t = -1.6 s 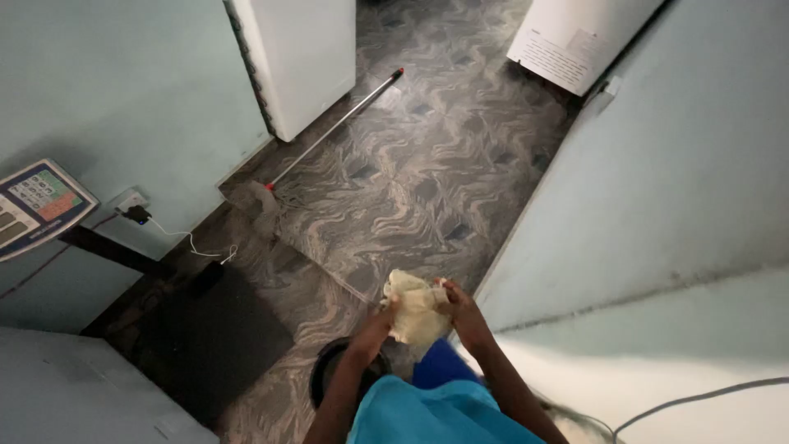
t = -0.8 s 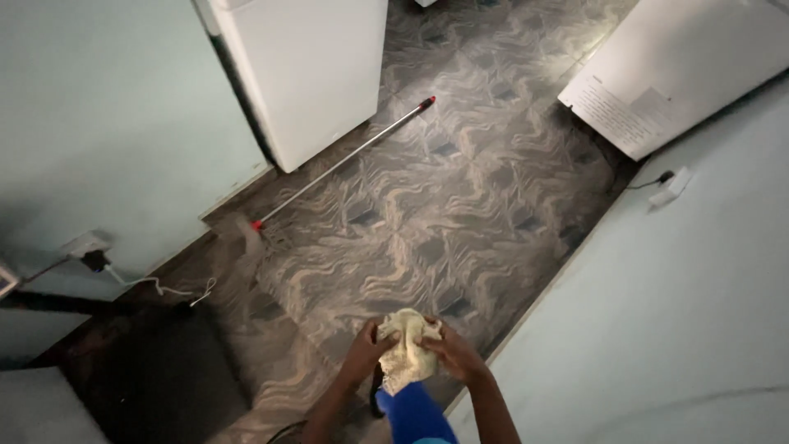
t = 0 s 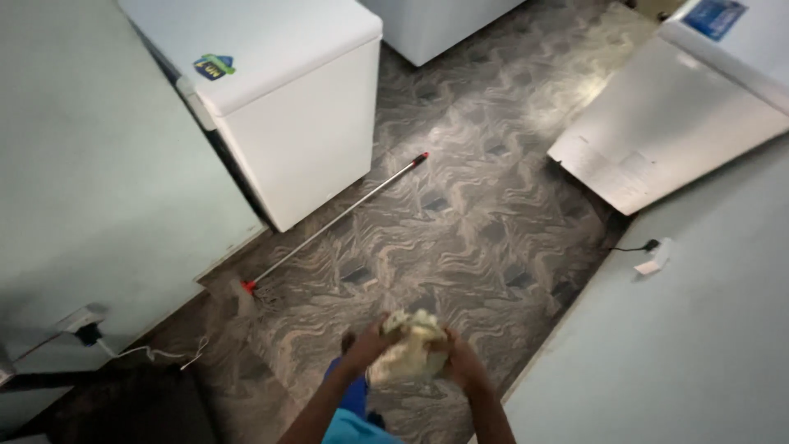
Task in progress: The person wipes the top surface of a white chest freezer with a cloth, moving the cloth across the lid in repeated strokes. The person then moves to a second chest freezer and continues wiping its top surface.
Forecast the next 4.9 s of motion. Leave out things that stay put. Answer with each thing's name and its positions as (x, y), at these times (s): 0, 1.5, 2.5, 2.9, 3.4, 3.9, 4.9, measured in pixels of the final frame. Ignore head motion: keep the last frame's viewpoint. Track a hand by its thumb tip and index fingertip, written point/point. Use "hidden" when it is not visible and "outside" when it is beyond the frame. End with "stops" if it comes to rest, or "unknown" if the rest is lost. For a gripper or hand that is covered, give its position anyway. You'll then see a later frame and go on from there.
beige cleaning cloth: (413, 347) (293, 51) (294, 73) (296, 84) (297, 96) (299, 96) (320, 75)
left hand: (408, 327)/(404, 317) (246, 35)/(221, 29) (290, 68)/(273, 54) (292, 81)/(274, 66) (294, 93)/(276, 78) (301, 103)/(280, 85) (316, 76)/(293, 61)
right hand: (429, 342)/(428, 331) (331, 30)/(327, 23) (295, 66)/(293, 49) (297, 77)/(294, 59) (299, 92)/(295, 72) (307, 97)/(296, 80) (322, 62)/(312, 50)

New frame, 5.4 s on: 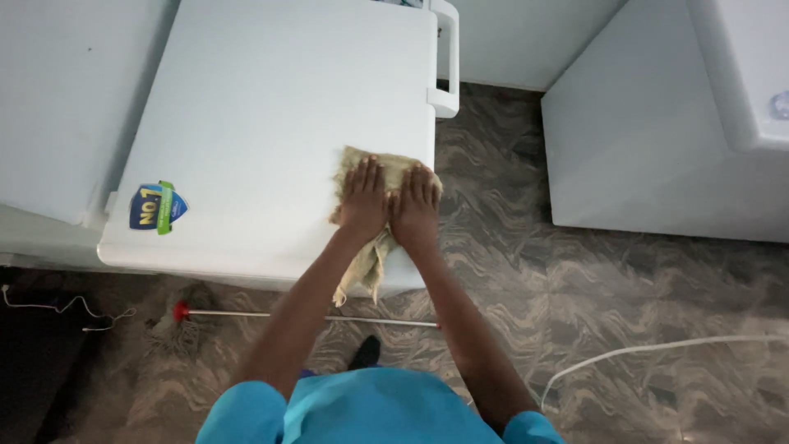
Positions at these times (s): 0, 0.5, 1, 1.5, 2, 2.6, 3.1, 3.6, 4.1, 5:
beige cleaning cloth: (385, 207) (390, 208) (393, 229) (377, 241) (322, 245) (213, 243) (163, 223) (155, 218) (178, 241) (307, 256)
left hand: (388, 194)/(378, 164) (403, 200)/(393, 170) (400, 231)/(398, 199) (371, 259)/(380, 223) (317, 276)/(321, 228) (211, 271)/(202, 225) (180, 258)/(143, 212) (177, 252)/(123, 208) (185, 259)/(155, 236) (261, 237)/(261, 231)
right hand: (395, 194)/(410, 171) (403, 202)/(426, 180) (402, 237)/(415, 214) (373, 267)/(387, 235) (315, 281)/(327, 236) (213, 275)/(218, 224) (172, 270)/(159, 214) (162, 259)/(138, 208) (223, 270)/(174, 239) (323, 231)/(330, 223)

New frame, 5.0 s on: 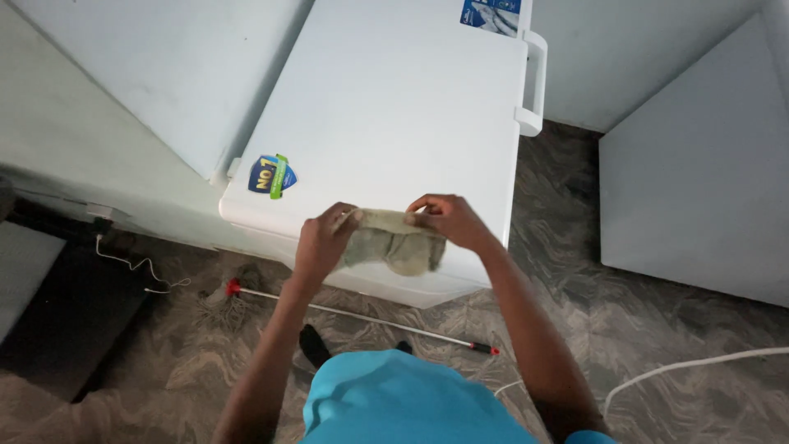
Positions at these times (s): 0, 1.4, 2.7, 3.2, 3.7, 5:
beige cleaning cloth: (391, 241) (386, 222) (437, 241) (440, 240) (434, 244) (435, 197)
left hand: (359, 215)/(356, 211) (397, 237)/(391, 202) (403, 216)/(408, 210) (404, 234)/(414, 217) (398, 223)/(400, 213) (395, 163)/(398, 144)
right hand: (407, 220)/(410, 215) (396, 223)/(403, 201) (479, 213)/(468, 197) (467, 231)/(466, 220) (466, 214)/(470, 212) (475, 162)/(475, 147)

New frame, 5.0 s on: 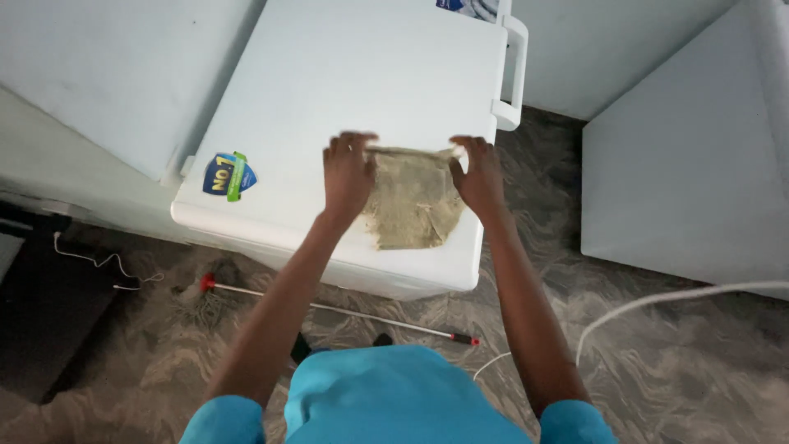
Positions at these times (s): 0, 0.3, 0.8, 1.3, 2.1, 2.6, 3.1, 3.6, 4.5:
beige cleaning cloth: (412, 197) (407, 189) (408, 193) (414, 195) (414, 215) (414, 205) (417, 204) (417, 205) (426, 96)
left hand: (370, 161)/(372, 141) (397, 261)/(403, 230) (385, 254)/(387, 242) (375, 246)/(375, 238) (365, 195)/(365, 179) (373, 154)/(372, 140) (379, 154)/(378, 149) (385, 166)/(379, 157) (382, 73)/(377, 64)
right hand: (454, 161)/(453, 144) (443, 217)/(423, 203) (461, 219)/(461, 213) (482, 235)/(477, 225) (471, 191)/(468, 184) (463, 156)/(470, 143) (451, 162)/(460, 155) (456, 158)/(462, 156) (486, 95)/(483, 81)

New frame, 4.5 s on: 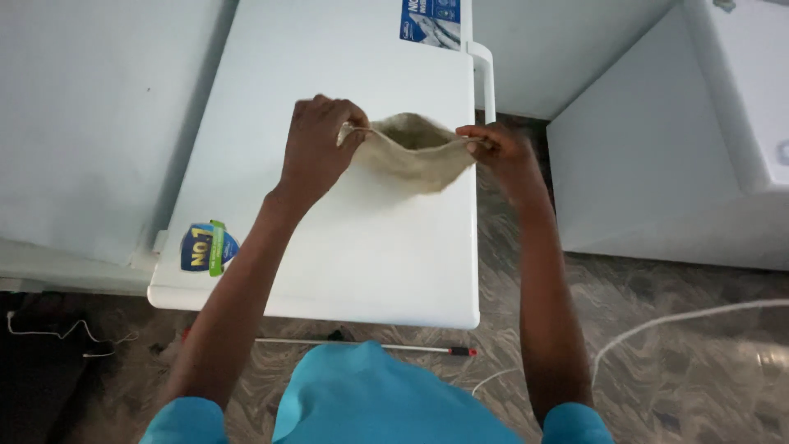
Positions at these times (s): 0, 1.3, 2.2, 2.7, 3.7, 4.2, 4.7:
beige cleaning cloth: (412, 152) (402, 219) (405, 229) stops
left hand: (366, 136)/(360, 128) (355, 261)/(364, 249) (376, 281)/(383, 279) (369, 284)/(377, 283) (362, 291)/(372, 287) (373, 296)/(371, 288) (370, 291)/(369, 284)
right hand: (470, 145)/(465, 130) (444, 268)/(438, 257) (432, 298)/(430, 286) (438, 289)/(437, 287) (441, 297)/(435, 295) stops

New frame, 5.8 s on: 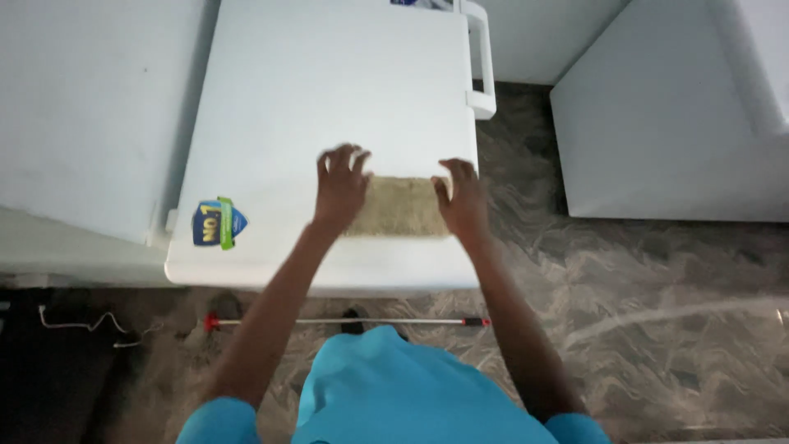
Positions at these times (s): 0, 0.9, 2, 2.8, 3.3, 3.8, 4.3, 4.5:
beige cleaning cloth: (398, 206) (395, 206) (401, 223) (403, 236) (403, 235) (399, 235) (357, 246) (319, 242)
left hand: (369, 177)/(366, 156) (392, 205)/(385, 177) (397, 225)/(387, 197) (404, 242)/(387, 215) (402, 239)/(387, 212) (398, 243)/(384, 215) (346, 254)/(340, 224) (310, 255)/(299, 225)
right hand: (439, 180)/(441, 164) (397, 204)/(410, 175) (402, 219)/(411, 189) (410, 239)/(407, 209) (408, 244)/(404, 211) (404, 261)/(401, 218) (357, 275)/(349, 228) (318, 273)/(309, 227)

